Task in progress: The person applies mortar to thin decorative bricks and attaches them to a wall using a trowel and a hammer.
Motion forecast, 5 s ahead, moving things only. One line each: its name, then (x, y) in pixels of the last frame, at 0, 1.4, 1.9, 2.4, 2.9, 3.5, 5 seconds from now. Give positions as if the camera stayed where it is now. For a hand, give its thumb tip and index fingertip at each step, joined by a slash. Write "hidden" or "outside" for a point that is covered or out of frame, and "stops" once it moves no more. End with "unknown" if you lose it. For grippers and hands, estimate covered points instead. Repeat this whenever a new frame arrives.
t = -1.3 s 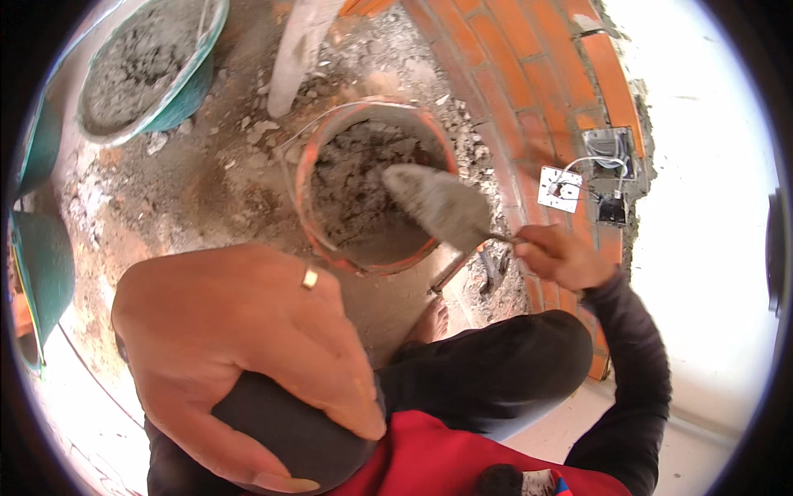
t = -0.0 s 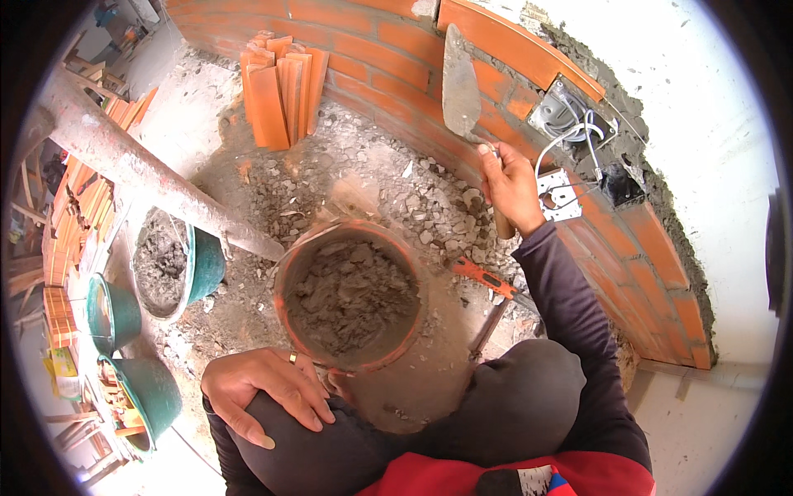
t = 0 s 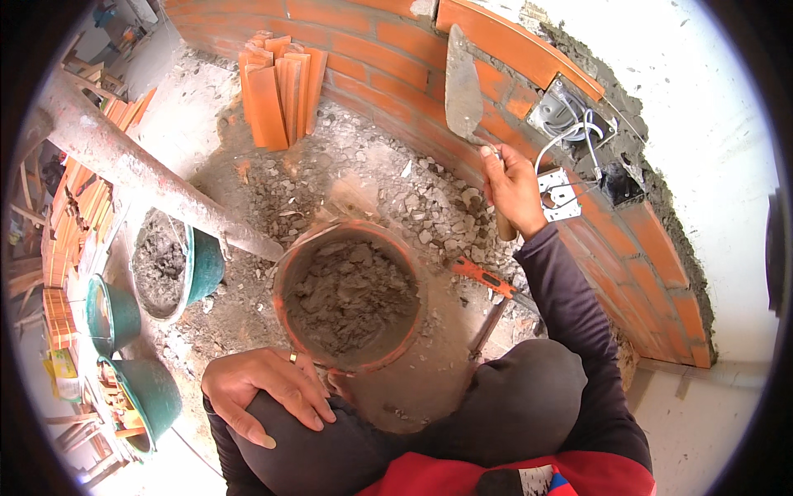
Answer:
steel trowel with wooden handle: (467, 109) (522, 279) (455, 284) (417, 318) (456, 249) (518, 143) (504, 139)
left hand: (263, 446)/(316, 426) (258, 273)/(284, 273) (258, 253)/(288, 256) (255, 256)/(286, 255) (251, 263)/(282, 263) (241, 264)/(274, 266) (239, 265)/(268, 274)
right hand: (484, 150)/(483, 165) (560, 296)/(552, 282) (506, 246)/(488, 247) (470, 313)/(458, 304) (473, 296)/(478, 289) (493, 194)/(489, 197) (471, 183)/(475, 189)

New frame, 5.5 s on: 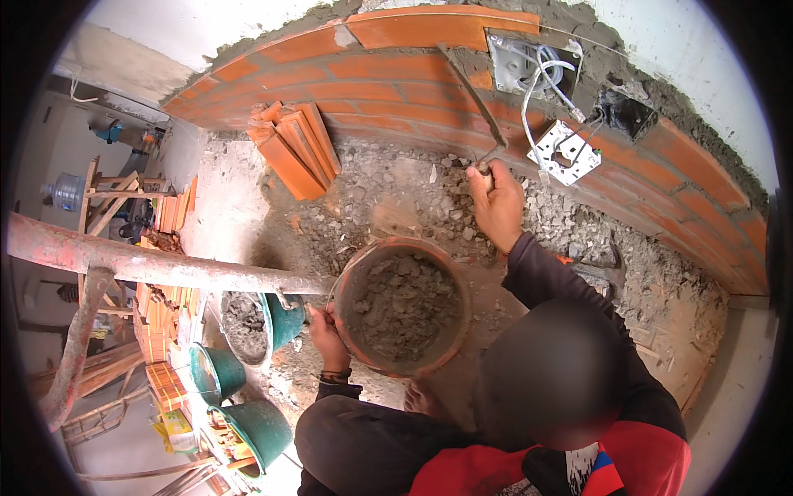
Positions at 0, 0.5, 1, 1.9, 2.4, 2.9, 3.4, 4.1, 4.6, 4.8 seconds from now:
steel trowel with wooden handle: (484, 115) (500, 116) (487, 112) (518, 123) (507, 294) (443, 248) (416, 273) (434, 290) (420, 296) (437, 288)
left hand: (307, 310)/(336, 303) (306, 310)/(337, 304) (307, 309)/(337, 303) (319, 306)/(343, 304) (326, 300)/(346, 296) (324, 295)/(346, 291) (329, 292)/(352, 289) stops
right hand: (474, 172)/(484, 177) (484, 175)/(492, 180) (474, 170)/(483, 175) (505, 198)/(509, 213) (551, 292)/(571, 282) (504, 252)/(508, 239) (471, 287)/(463, 275) (458, 291)/(481, 272) (443, 297)/(466, 276) (457, 281)/(473, 257)

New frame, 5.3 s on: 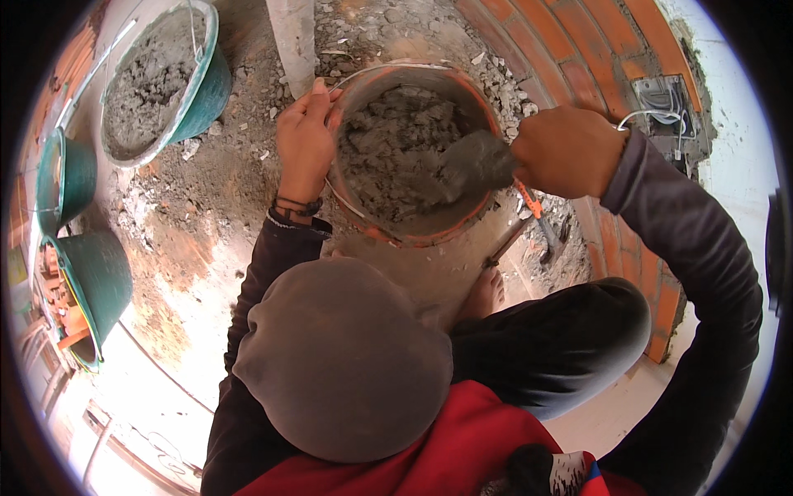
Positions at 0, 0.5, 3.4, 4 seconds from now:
steel trowel with wooden handle: (480, 164) (485, 193) (500, 171) (701, 38)
left hand: (321, 80)/(342, 98) (310, 93)/(333, 101) unknown
right hand: (525, 169)/(539, 164) (543, 222)/(555, 226) (563, 201)/(560, 189) (708, 99)/(708, 92)

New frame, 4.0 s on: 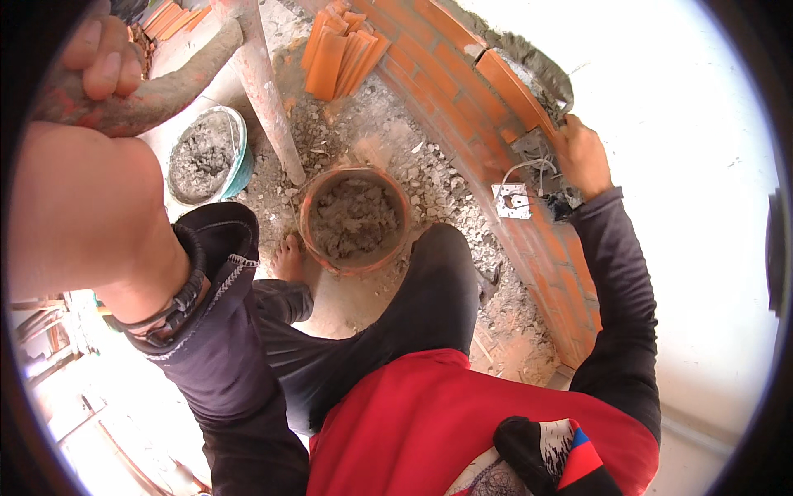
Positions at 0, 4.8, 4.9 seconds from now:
steel trowel with wooden handle: (551, 82) (578, 118) (574, 106)
right hand: (562, 135)/(566, 128) (581, 174)/(583, 165) (577, 166)/(581, 158)

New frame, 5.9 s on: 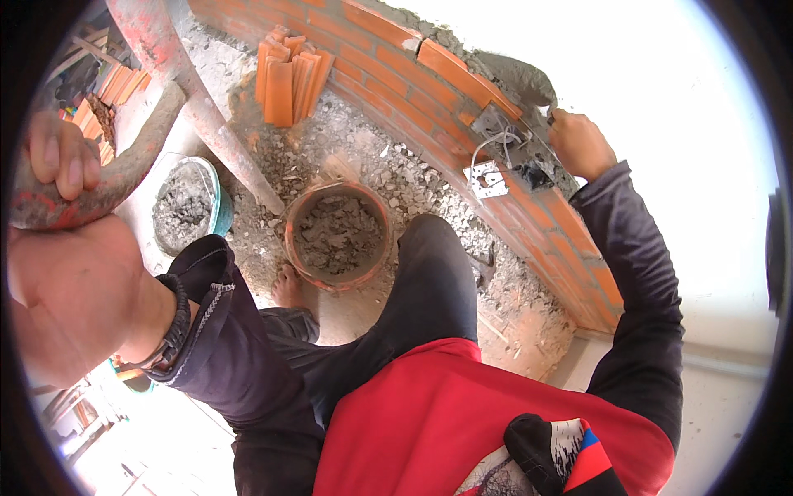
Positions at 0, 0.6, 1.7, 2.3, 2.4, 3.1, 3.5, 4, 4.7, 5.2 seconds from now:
steel trowel with wooden handle: (528, 83) (516, 77) (491, 56) (473, 43) (475, 38) (487, 48) (456, 78) (509, 72) (519, 74) (550, 106)
right hand: (559, 129)/(558, 123) (548, 124)/(547, 119) (525, 95)/(525, 90) (508, 79)/(508, 82) (508, 79)/(508, 81) (517, 88)/(516, 87) (480, 100)/(474, 113) (535, 117)/(536, 115) (550, 107)/(557, 115) (583, 137)/(588, 141)

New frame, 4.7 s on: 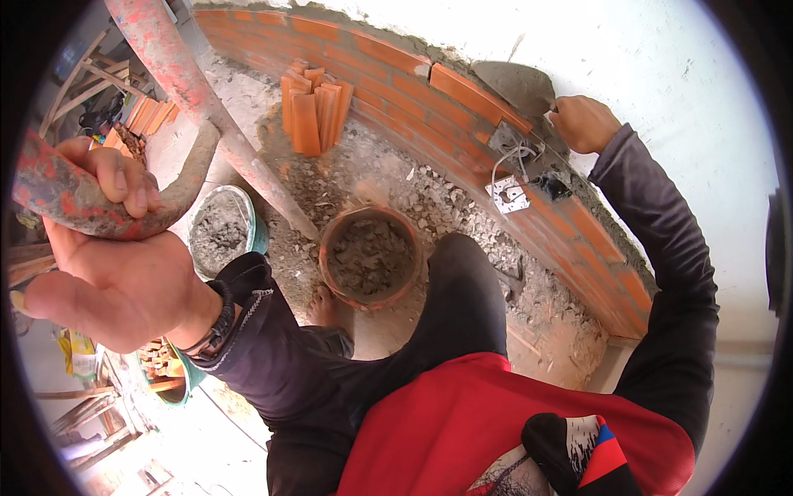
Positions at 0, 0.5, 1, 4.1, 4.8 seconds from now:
steel trowel with wooden handle: (525, 88) (560, 116) (566, 121) (396, 243) (387, 234)
right hand: (558, 118)/(566, 125) (594, 142)/(599, 146) (600, 159)/(605, 158) (444, 247)/(442, 238) (412, 238)/(419, 232)

